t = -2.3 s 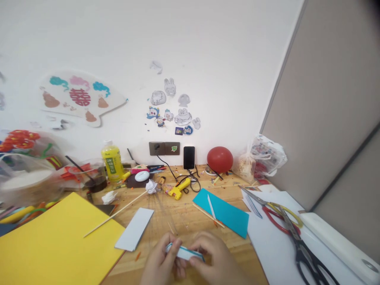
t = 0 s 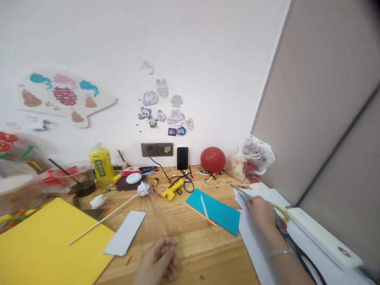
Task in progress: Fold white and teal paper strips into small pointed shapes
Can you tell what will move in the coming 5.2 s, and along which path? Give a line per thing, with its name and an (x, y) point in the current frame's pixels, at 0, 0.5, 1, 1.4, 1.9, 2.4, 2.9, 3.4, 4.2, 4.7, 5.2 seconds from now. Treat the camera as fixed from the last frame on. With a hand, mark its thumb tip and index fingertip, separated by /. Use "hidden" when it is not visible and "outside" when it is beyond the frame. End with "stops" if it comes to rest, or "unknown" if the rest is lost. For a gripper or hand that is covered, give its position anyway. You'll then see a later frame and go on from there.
white paper strip: (125, 233) (125, 233) (139, 224) (138, 224) (137, 223) (182, 248) (178, 253) (183, 256) (182, 255) (186, 254) (187, 255)
left hand: (179, 243)/(176, 248) (152, 236)/(156, 233) (134, 237)/(139, 236) (130, 240)/(139, 236) (145, 228)/(145, 235) (181, 255)/(180, 258) (182, 260)/(182, 242) (186, 255)/(185, 260) (188, 280)/(191, 262) (192, 263)/(191, 258) (191, 265)/(193, 253)
right hand: (250, 201)/(250, 206) (242, 197)/(240, 197) (211, 217)/(204, 220) (209, 220)/(203, 225) (199, 233)/(192, 225) (188, 246)/(187, 245) (187, 252)/(186, 245) (187, 246)/(189, 243) (190, 240)/(195, 240) (193, 233)/(195, 234) (193, 232)/(196, 236)

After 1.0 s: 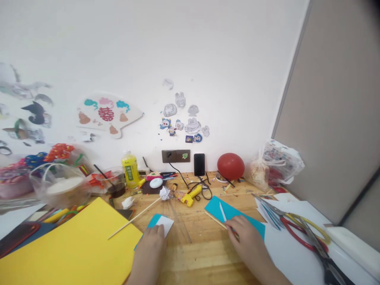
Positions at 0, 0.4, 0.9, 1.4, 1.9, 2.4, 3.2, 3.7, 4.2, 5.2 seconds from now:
white paper strip: (163, 226) (162, 225) (162, 224) (205, 255) (202, 259) (206, 263) (206, 262) (209, 261) (210, 263) (208, 260)
left hand: (159, 238)/(162, 238) (156, 241)/(162, 238) (168, 230)/(168, 237) (203, 262)/(202, 265) (204, 267)/(204, 249) (208, 263)/(207, 269) outside/(214, 271) (215, 272)/(213, 267) (214, 274)/(215, 263) (210, 275)/(212, 253)
right hand: (231, 226)/(225, 229) (230, 229)/(224, 234) (220, 242)/(212, 233) (210, 254)/(209, 252) (209, 260)/(208, 253) (208, 254)/(211, 251) (211, 248)/(216, 248) (214, 241)/(216, 243) (214, 240)/(217, 245) (212, 247)/(213, 257)

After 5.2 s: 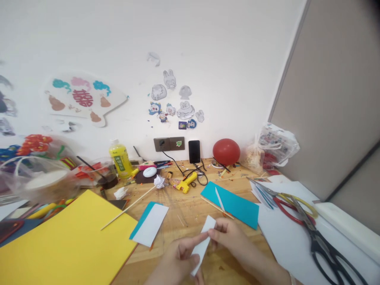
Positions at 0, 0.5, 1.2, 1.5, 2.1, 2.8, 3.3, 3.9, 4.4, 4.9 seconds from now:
white paper strip: (202, 245) (205, 245) (211, 232) (211, 234) (205, 237) (198, 226) (199, 222) (202, 225) stops
left hand: (206, 256)/(208, 235) (207, 257)/(208, 237) outside/(202, 220) (208, 254)/(212, 240) (205, 248)/(199, 253) (202, 241)/(199, 248) (203, 240)/(204, 248) (208, 245)/(206, 250) stops
right hand: (207, 231)/(209, 239) (226, 205)/(221, 219) (214, 216)/(221, 231) (213, 218)/(222, 231) (210, 224)/(220, 238) (205, 247)/(197, 260) (203, 241)/(204, 240) (204, 242)/(210, 231) (201, 241)/(204, 239) (202, 239)/(206, 241)

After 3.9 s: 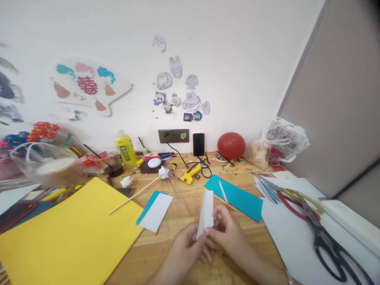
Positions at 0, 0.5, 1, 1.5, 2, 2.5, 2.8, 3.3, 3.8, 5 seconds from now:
white paper strip: (206, 215) (204, 216) (204, 215) (205, 217) (210, 219) (211, 251) (213, 255) (212, 258) (213, 252) (218, 256)
left hand: (212, 234)/(210, 238) (210, 236)/(210, 238) (211, 234)/(210, 237) (212, 239)/(209, 240) (201, 236)/(199, 248) (205, 228)/(201, 238) (207, 233)/(203, 245) (212, 239)/(206, 249) (208, 232)/(200, 238) (206, 227)/(203, 242)
right hand: (208, 231)/(214, 221) (205, 230)/(208, 228) (206, 228)/(209, 230) (207, 227)/(211, 238) (219, 222)/(216, 207) (208, 232)/(210, 241) (208, 230)/(206, 239) (206, 235)/(204, 238) (208, 229)/(206, 228) (205, 235)/(206, 232)

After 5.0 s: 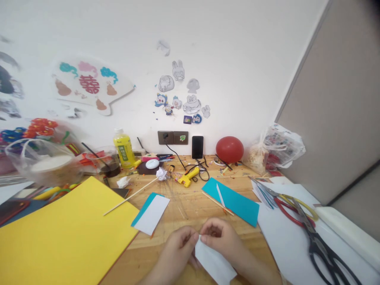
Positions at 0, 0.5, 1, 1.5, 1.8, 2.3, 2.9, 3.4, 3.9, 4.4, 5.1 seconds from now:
white paper strip: (214, 261) (215, 261) (214, 264) (213, 265) (208, 262) (207, 257) (196, 224) (198, 221) (200, 220) (199, 222) (201, 223)
left hand: (202, 231)/(199, 247) (208, 240)/(200, 243) (205, 237)/(197, 244) (203, 233)/(197, 249) (195, 231)/(193, 247) (197, 229)/(192, 242) (201, 230)/(200, 242) (200, 228)/(198, 239) (206, 235)/(201, 240) (207, 243)/(203, 239) (208, 242)/(202, 240)
right hand: (201, 238)/(203, 236) (202, 237)/(204, 234) (204, 237)/(208, 243) (202, 239)/(207, 245) (205, 235)/(203, 243) (204, 234)/(203, 242) (208, 223)/(205, 210) (202, 240)/(200, 244) (205, 236)/(204, 236) (207, 238)/(203, 232) (207, 238)/(201, 234)

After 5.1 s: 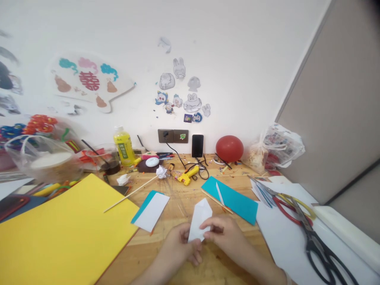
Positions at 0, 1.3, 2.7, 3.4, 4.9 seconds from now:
white paper strip: (200, 221) (200, 219) (206, 242) (207, 248) (209, 256)
left hand: (207, 239)/(201, 238) (188, 226)/(194, 225) (197, 230)/(197, 237) (199, 228)/(194, 246) (202, 230)/(198, 248)
right hand: (207, 235)/(200, 231) (214, 226)/(207, 223) (207, 226)/(202, 225) (207, 230)/(202, 228) (199, 233)/(201, 231)

